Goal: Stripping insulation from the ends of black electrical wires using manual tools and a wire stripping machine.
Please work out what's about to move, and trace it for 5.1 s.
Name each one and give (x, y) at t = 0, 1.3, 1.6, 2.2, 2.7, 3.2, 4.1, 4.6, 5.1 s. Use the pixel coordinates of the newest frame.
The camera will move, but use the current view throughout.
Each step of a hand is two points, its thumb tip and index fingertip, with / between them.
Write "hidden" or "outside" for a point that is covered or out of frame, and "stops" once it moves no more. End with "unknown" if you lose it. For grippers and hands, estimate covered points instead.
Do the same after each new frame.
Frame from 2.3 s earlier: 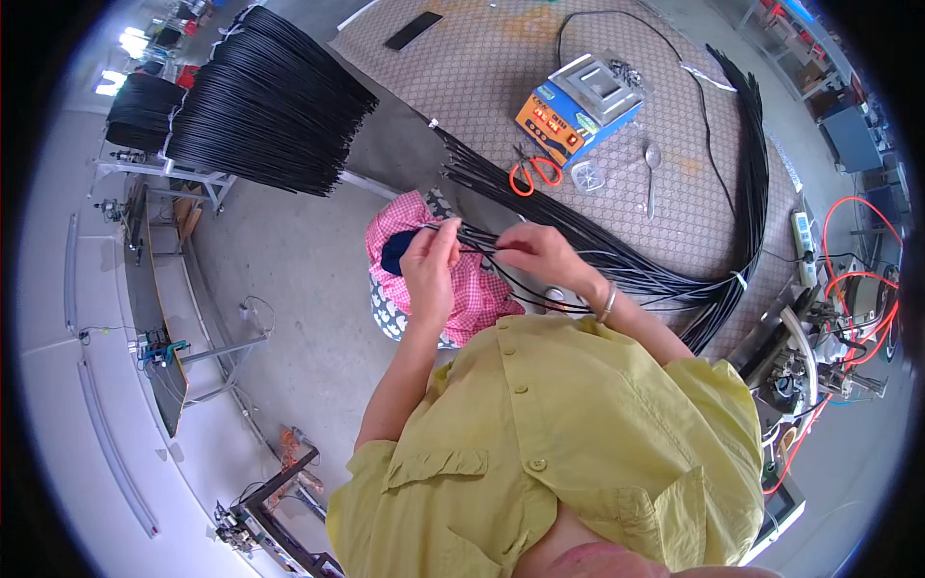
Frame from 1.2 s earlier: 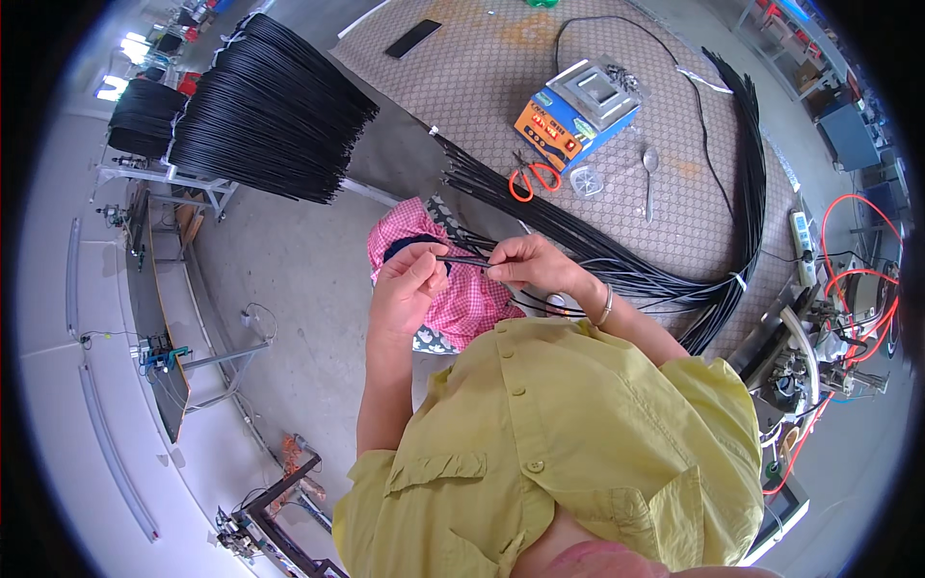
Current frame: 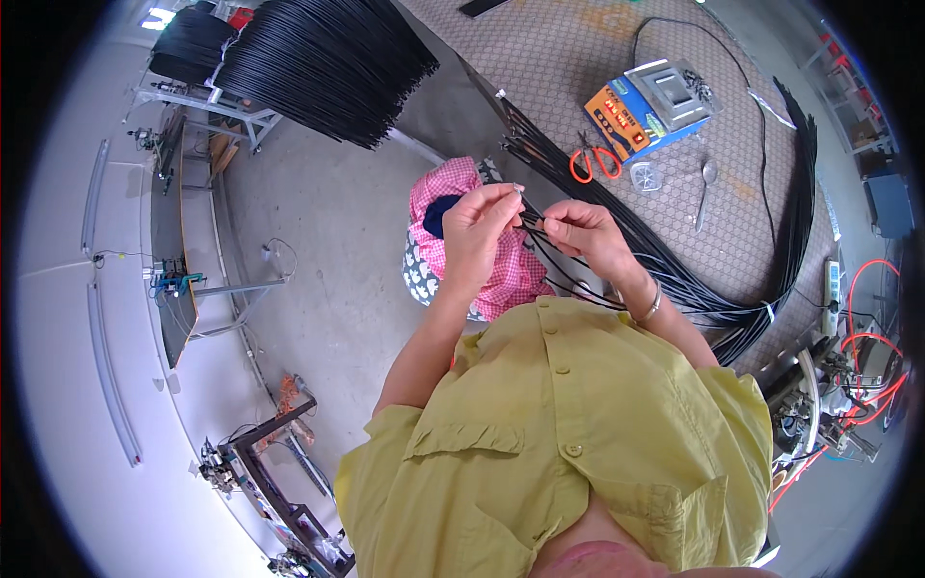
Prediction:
bunch of black wires: (556, 260) (561, 263) (558, 262) (559, 263) (561, 268) (561, 268) (559, 254) (571, 247) (575, 245)
black wire: (535, 214) (545, 211) (540, 214) (542, 215) (546, 217) (545, 217) (536, 199) (556, 208) (556, 208)
left hand: (515, 198)/(518, 189) (527, 196)/(529, 190) (523, 202)/(522, 195) (522, 204)/(525, 196) (513, 195)/(524, 200) (513, 199)/(526, 203) (507, 197)/(520, 192) (516, 197)/(500, 177) (529, 214)/(534, 207)
right hand: (549, 223)/(543, 226) (553, 222)/(554, 221) (547, 230)/(554, 227) (551, 230)/(556, 230) (553, 231)/(559, 231) (554, 230)/(556, 230) (549, 211)/(543, 205) (600, 217)/(607, 206) (610, 212)/(613, 209)

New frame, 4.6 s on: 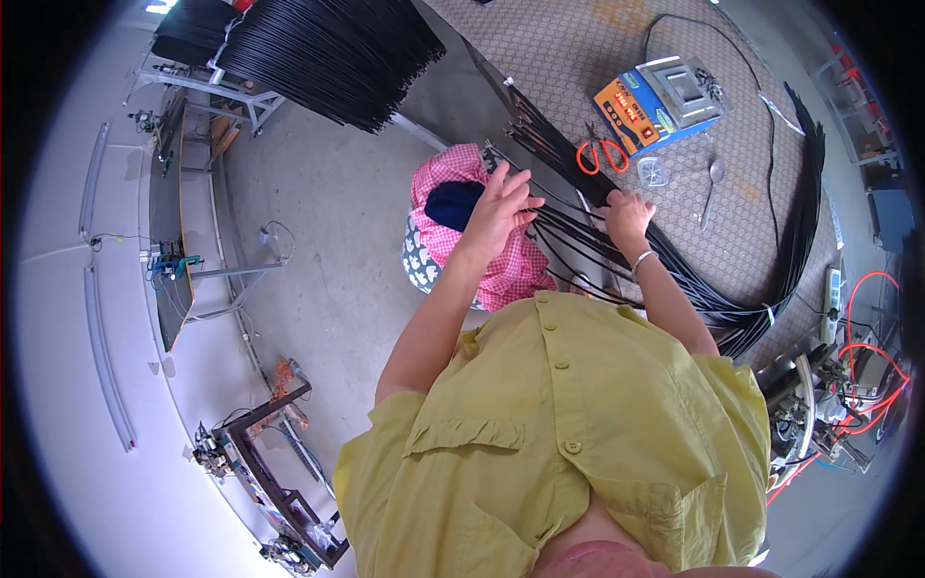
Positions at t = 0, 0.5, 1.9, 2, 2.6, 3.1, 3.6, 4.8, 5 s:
black wire: hidden hidden (565, 176) (564, 184) (560, 199) (550, 198) (559, 200) (568, 195) (570, 198)
left hand: (522, 186)/(505, 165) (533, 204)/(538, 197) (537, 164)/(543, 155) (534, 166)/(547, 158) (545, 192)/(548, 188) (536, 184)/(540, 185) (544, 184)/(551, 185) (543, 180)/(559, 179) (542, 179)/(561, 183)
right hand: (604, 210)/(612, 200) (615, 205)/(617, 202) (571, 194)/(570, 186) (569, 201)/(570, 191) (564, 216)/(561, 203) (553, 215)/(556, 206) (566, 210)/(563, 207) (580, 198)/(571, 200) (584, 197)/(573, 208)

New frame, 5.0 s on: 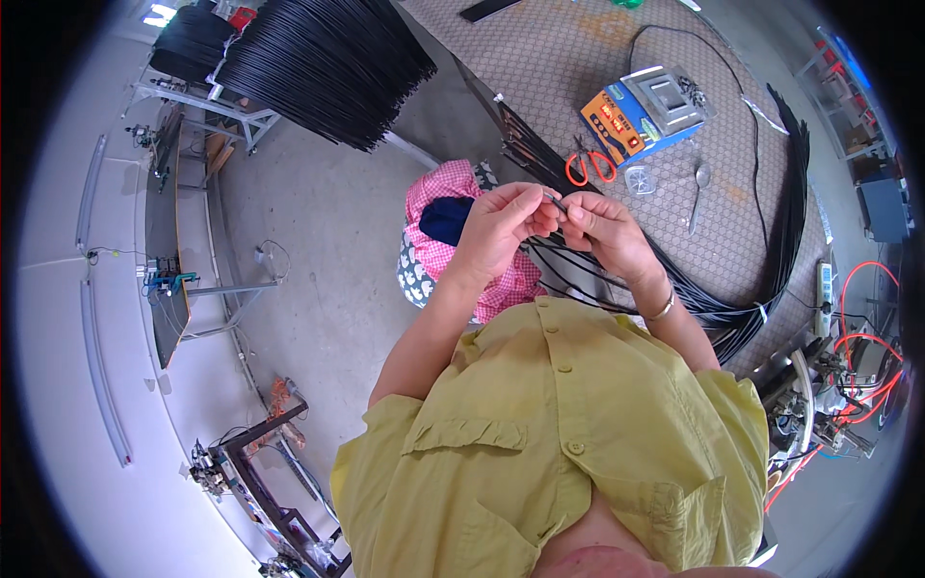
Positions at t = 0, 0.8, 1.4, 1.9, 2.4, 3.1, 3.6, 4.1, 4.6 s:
bunch of black wires: (569, 257) (567, 256) (565, 262) (564, 260) (565, 261) (572, 268) (558, 239) (574, 244) (581, 256)
left hand: (532, 190)/(551, 192) (540, 195)/(549, 193) (543, 184)/(548, 183) (531, 179)/(543, 189) (532, 182)/(544, 189) (524, 171)/(535, 185) (485, 205)/(491, 204) (512, 210)/(511, 219) (551, 208)/(552, 209)
right hand: (573, 205)/(563, 217) (575, 203)/(564, 215) (566, 192)/(556, 206) (568, 195)/(560, 211) (569, 195)/(559, 210) (562, 199)/(553, 212) (566, 192)/(566, 187) (609, 226)/(609, 220) (571, 198)/(571, 191)

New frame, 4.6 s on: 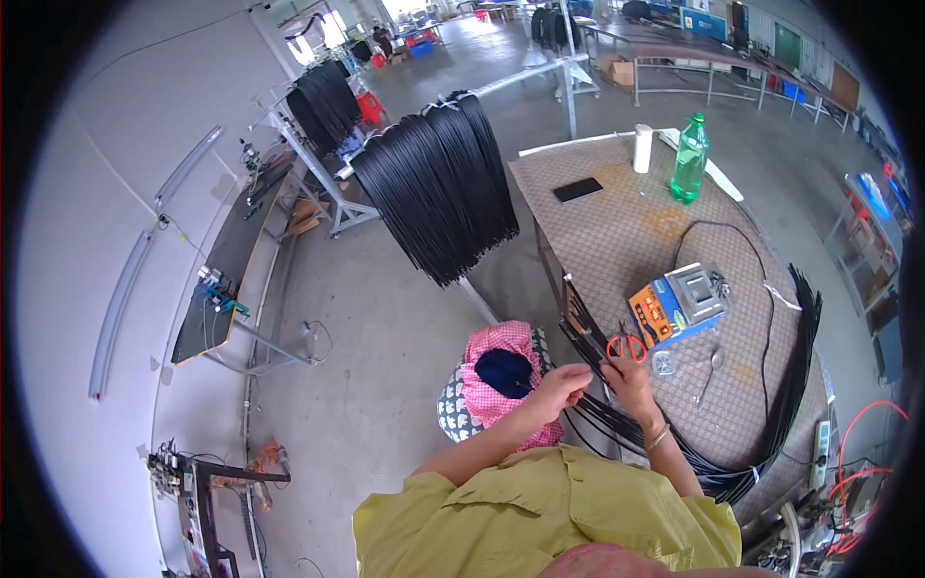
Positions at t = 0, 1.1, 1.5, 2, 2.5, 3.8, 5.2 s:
bunch of black wires: (604, 416) (584, 408) stops
black wire: (604, 370) (581, 369) (583, 366) (592, 364) (596, 360) (594, 360) (591, 365)
left hand: (590, 375)/(590, 376) (573, 361)/(567, 361) (575, 349)/(569, 355) (596, 337)/(582, 343) (591, 343)/(596, 342) (580, 332)/(590, 336) (587, 352)/(587, 354)
right hand: (607, 370)/(607, 365) (584, 381)/(590, 374) (587, 379)/(594, 375) (600, 372)/(598, 377) (606, 362)/(601, 370) (600, 364)/(602, 368) (599, 374)/(603, 378)

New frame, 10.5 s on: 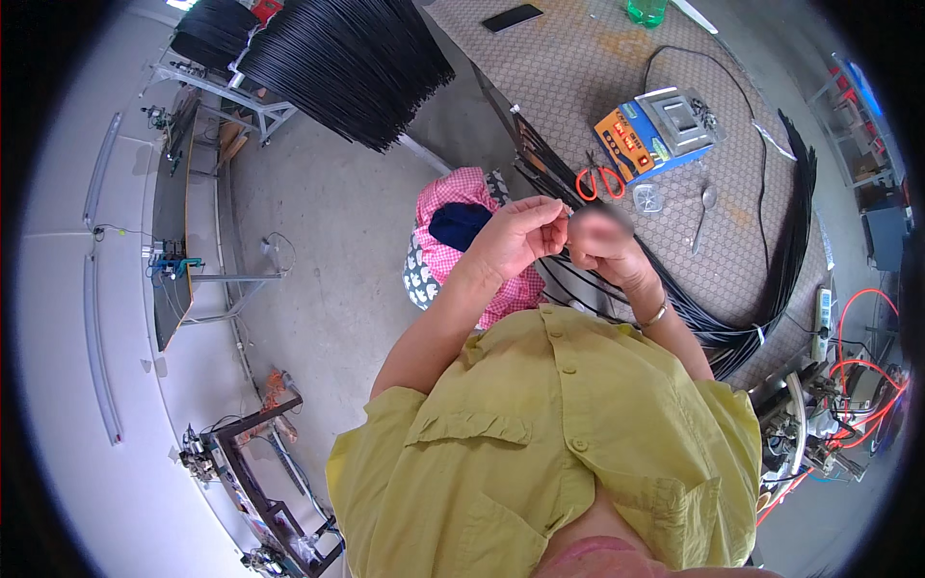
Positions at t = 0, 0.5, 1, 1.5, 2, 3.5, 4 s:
left hand: (551, 201)/(564, 214) (548, 203)/(563, 210) (543, 207)/(553, 210) (547, 214)/(544, 210) (544, 217)/(544, 212) (538, 205)/(542, 207) (531, 198)/(541, 193)
right hand: (585, 235)/(581, 239) (585, 232)/(580, 235) (580, 224)/(580, 227) (559, 229)/(572, 224) (556, 231)/(571, 227) (558, 224)/(572, 223) (565, 229)/(567, 224)

